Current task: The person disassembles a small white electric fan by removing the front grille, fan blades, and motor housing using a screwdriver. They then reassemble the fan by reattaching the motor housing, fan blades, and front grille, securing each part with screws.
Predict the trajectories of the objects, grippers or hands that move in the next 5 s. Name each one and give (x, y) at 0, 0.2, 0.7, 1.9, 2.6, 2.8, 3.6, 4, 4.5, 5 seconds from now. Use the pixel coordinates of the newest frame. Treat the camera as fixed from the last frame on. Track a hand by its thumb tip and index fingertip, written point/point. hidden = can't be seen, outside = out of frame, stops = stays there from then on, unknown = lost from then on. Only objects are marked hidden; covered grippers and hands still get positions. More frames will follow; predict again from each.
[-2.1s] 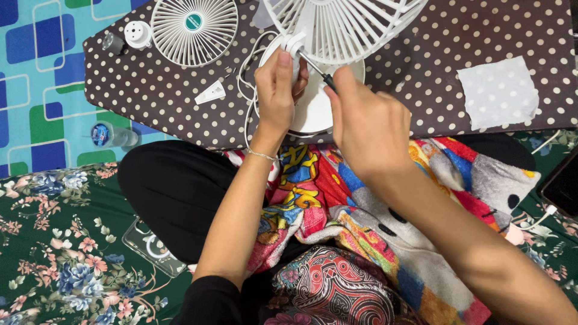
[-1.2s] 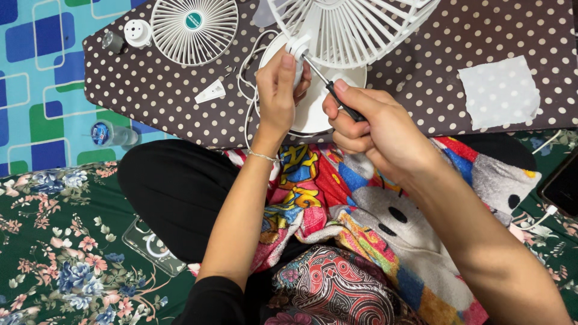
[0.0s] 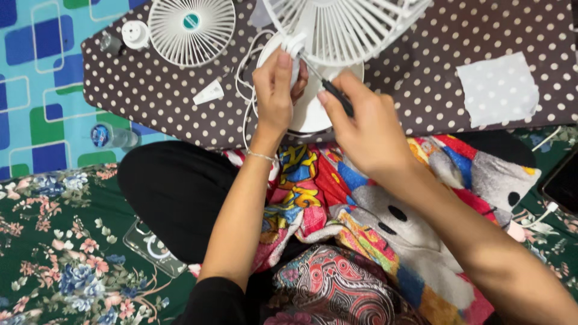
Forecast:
black-handled screwdriver: (328, 86) (333, 80) (325, 84) (327, 84) (323, 78) (338, 79) (328, 76) (312, 77) (340, 85) (313, 65)
right hand: (320, 98)/(329, 100) (336, 89)/(333, 113) (332, 84)/(330, 111) (338, 81)/(329, 113) (327, 88)/(335, 85) (334, 87)/(347, 83) (338, 75)/(330, 102) (328, 91)/(325, 85) (330, 94)/(331, 91) (301, 63)/(307, 49)

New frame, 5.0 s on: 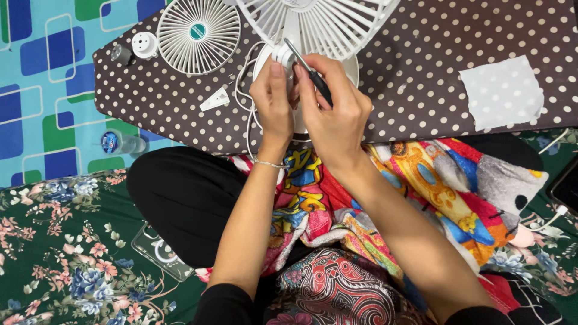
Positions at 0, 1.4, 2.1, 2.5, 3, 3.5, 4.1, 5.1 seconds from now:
white electric desk fan: (291, 52) (309, 42) (309, 42) (309, 42) (309, 42) (318, 46) (330, 41) (332, 29)
black-handled screwdriver: (312, 73) (276, 94) (275, 119) (299, 130) (361, 136) (356, 81) (408, 77) (434, 9)
left hand: (275, 66)/(295, 75) (213, 79)/(247, 46) (154, 86)/(179, 49) (139, 61)/(181, 24) (167, 62)/(175, 34) (238, 96)/(223, 75) (264, 109)/(246, 70) (327, 99)/(315, 56)
right hand: (300, 71)/(306, 58) (272, 95)/(274, 83) (265, 119)/(264, 107) (290, 123)/(290, 117) (341, 114)/(339, 121) (301, 93)/(333, 86) (363, 72)/(382, 75) (370, 23)/(400, 17)

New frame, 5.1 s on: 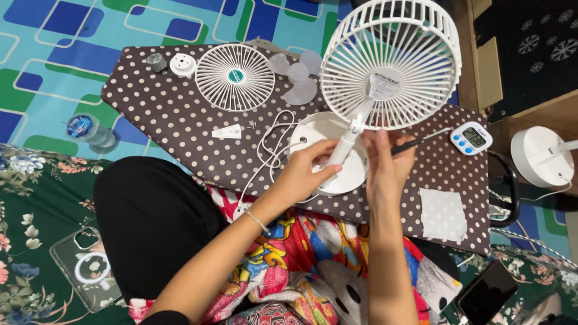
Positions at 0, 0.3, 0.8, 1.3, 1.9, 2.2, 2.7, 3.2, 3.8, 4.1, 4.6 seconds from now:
white electric desk fan: (357, 126) (358, 123) (366, 120) (371, 121) (373, 119) (377, 115) (410, 97) (415, 101) (409, 108) (413, 110) (414, 118)
black-handled screwdriver: (417, 142) (381, 148) (389, 149) (393, 153) (404, 152) (408, 148) (439, 131) (420, 154) (395, 167) (424, 174) (542, 164)
left hand: (342, 167)/(342, 137) (334, 181)/(332, 152) (332, 186)/(332, 151) (346, 168)/(339, 150) (346, 168)/(339, 151) (346, 168)/(339, 152) (350, 173)/(344, 158) (351, 168)/(348, 149) (410, 120)/(407, 110) (411, 120)/(412, 122) (406, 121)/(404, 131)
right hand: (381, 134)/(396, 138) (342, 151)/(364, 152) (346, 146)/(370, 151) (364, 135)/(379, 148) (371, 129)/(390, 145) (376, 121)/(397, 139) (406, 109)/(422, 123) (390, 144)/(404, 153) (365, 158)/(378, 167) (388, 155)/(414, 156) (490, 126)/(523, 150)

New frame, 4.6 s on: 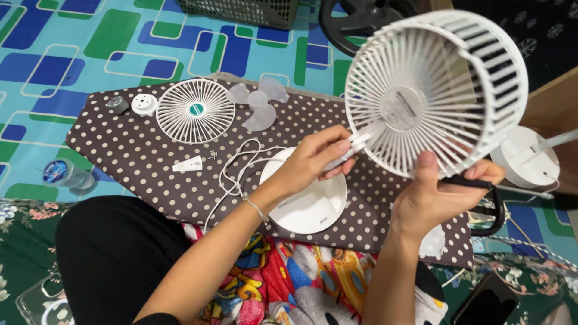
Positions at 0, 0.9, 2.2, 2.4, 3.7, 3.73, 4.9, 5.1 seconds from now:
white electric desk fan: (359, 142) (360, 141) (354, 146) (351, 143) (327, 164) (328, 164) (302, 140) (303, 139)
black-handled screwdriver: (488, 185) (473, 224) (447, 188) (470, 162) (434, 178) (433, 179) (329, 163) (330, 165)
left hand: (352, 145)/(353, 155) (350, 140)/(352, 143) (288, 204)/(288, 187) (287, 204)/(289, 185) (289, 207)/(289, 186) (288, 208)/(288, 185) (273, 234)/(267, 208) (282, 231)/(274, 208)
right hand: (430, 148)/(470, 168) (461, 179)/(474, 202) (446, 167)/(435, 158) (435, 142)/(452, 153) (390, 166)/(418, 174) (391, 168)/(418, 176) (303, 173)/(320, 168) (307, 171)/(322, 169)

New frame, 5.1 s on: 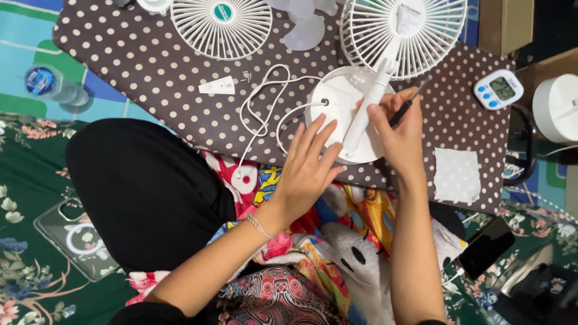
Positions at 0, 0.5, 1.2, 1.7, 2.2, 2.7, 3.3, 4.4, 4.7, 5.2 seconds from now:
white electric desk fan: (387, 67) (387, 67) (381, 66) (382, 66) (381, 69) (386, 67) (391, 67) (410, 66) (409, 71) (405, 97)
black-handled screwdriver: (407, 104) (393, 157) (369, 165) (356, 165) (355, 162) (360, 168) (365, 175) (375, 189) (382, 177) hidden
left hand: (341, 171)/(339, 146) (349, 163)/(347, 134) (348, 164)/(344, 134) (348, 164)/(343, 136) (344, 165)/(345, 137) (339, 165)/(347, 136) (355, 174)/(363, 162) (361, 191)/(376, 185) (360, 183)/(367, 178) (343, 183)/(352, 171)
right hand: (375, 106)/(395, 107) (400, 161)/(401, 161) (368, 171)/(379, 168) (356, 172)/(368, 179) (348, 163)/(365, 175) (360, 181)/(358, 170) (356, 171)/(373, 168) (359, 173)/(372, 161) (364, 166)/(374, 152) (341, 168)/(351, 164)

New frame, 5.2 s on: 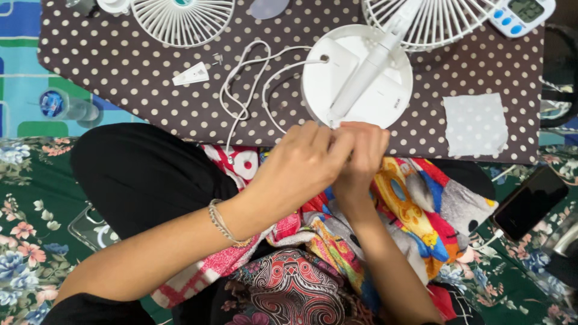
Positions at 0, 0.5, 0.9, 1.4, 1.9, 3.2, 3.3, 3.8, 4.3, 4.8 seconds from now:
left hand: (325, 153)/(330, 139) (323, 147)/(314, 144) (314, 147)/(308, 146) (318, 128)/(309, 124) (318, 139)/(308, 129) (309, 136)/(307, 132) (312, 133)/(307, 129) (306, 135)/(299, 130) (318, 125)/(309, 129) (307, 139)/(301, 135)
right hand: (331, 136)/(339, 130) (328, 133)/(336, 124) (335, 136)/(351, 113) (333, 132)/(345, 114) (335, 134)/(337, 117) (331, 128)/(351, 104) (332, 128)/(352, 107) (331, 131)/(347, 110) stops

